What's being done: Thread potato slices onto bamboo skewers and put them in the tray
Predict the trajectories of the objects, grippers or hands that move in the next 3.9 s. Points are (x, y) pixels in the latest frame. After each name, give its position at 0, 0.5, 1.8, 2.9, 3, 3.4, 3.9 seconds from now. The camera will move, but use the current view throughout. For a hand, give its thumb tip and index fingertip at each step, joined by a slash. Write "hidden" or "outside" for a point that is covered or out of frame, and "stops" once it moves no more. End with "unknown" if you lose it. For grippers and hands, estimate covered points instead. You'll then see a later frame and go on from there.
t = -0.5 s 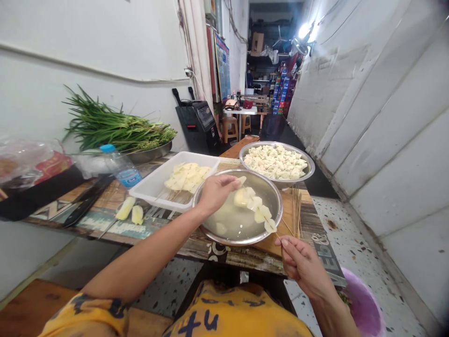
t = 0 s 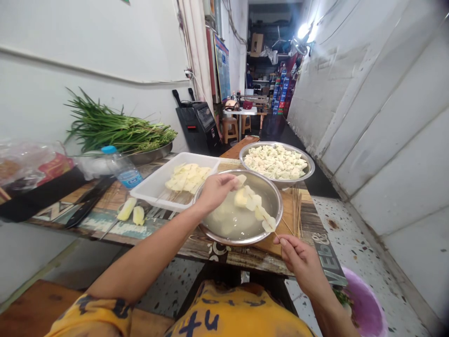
bamboo skewer with potato slices: (261, 213) (260, 214) (260, 202) (267, 200) (263, 201) (266, 202) (271, 202)
thin potato slice: (240, 181) (240, 180) (244, 172) (253, 168) (246, 168) (250, 166) (258, 167)
left hand: (239, 181)/(241, 183) (238, 180)/(236, 181) (262, 195)/(264, 201) (265, 197)/(270, 202) (259, 191)/(263, 193) (267, 197)/(269, 199) (278, 208)/(278, 212)
right hand: (281, 240)/(275, 244) (281, 239)/(275, 245) (275, 228)/(269, 233) (275, 230)/(267, 228) (273, 232)/(265, 231) (274, 233)/(265, 234) (279, 231)/(270, 232)

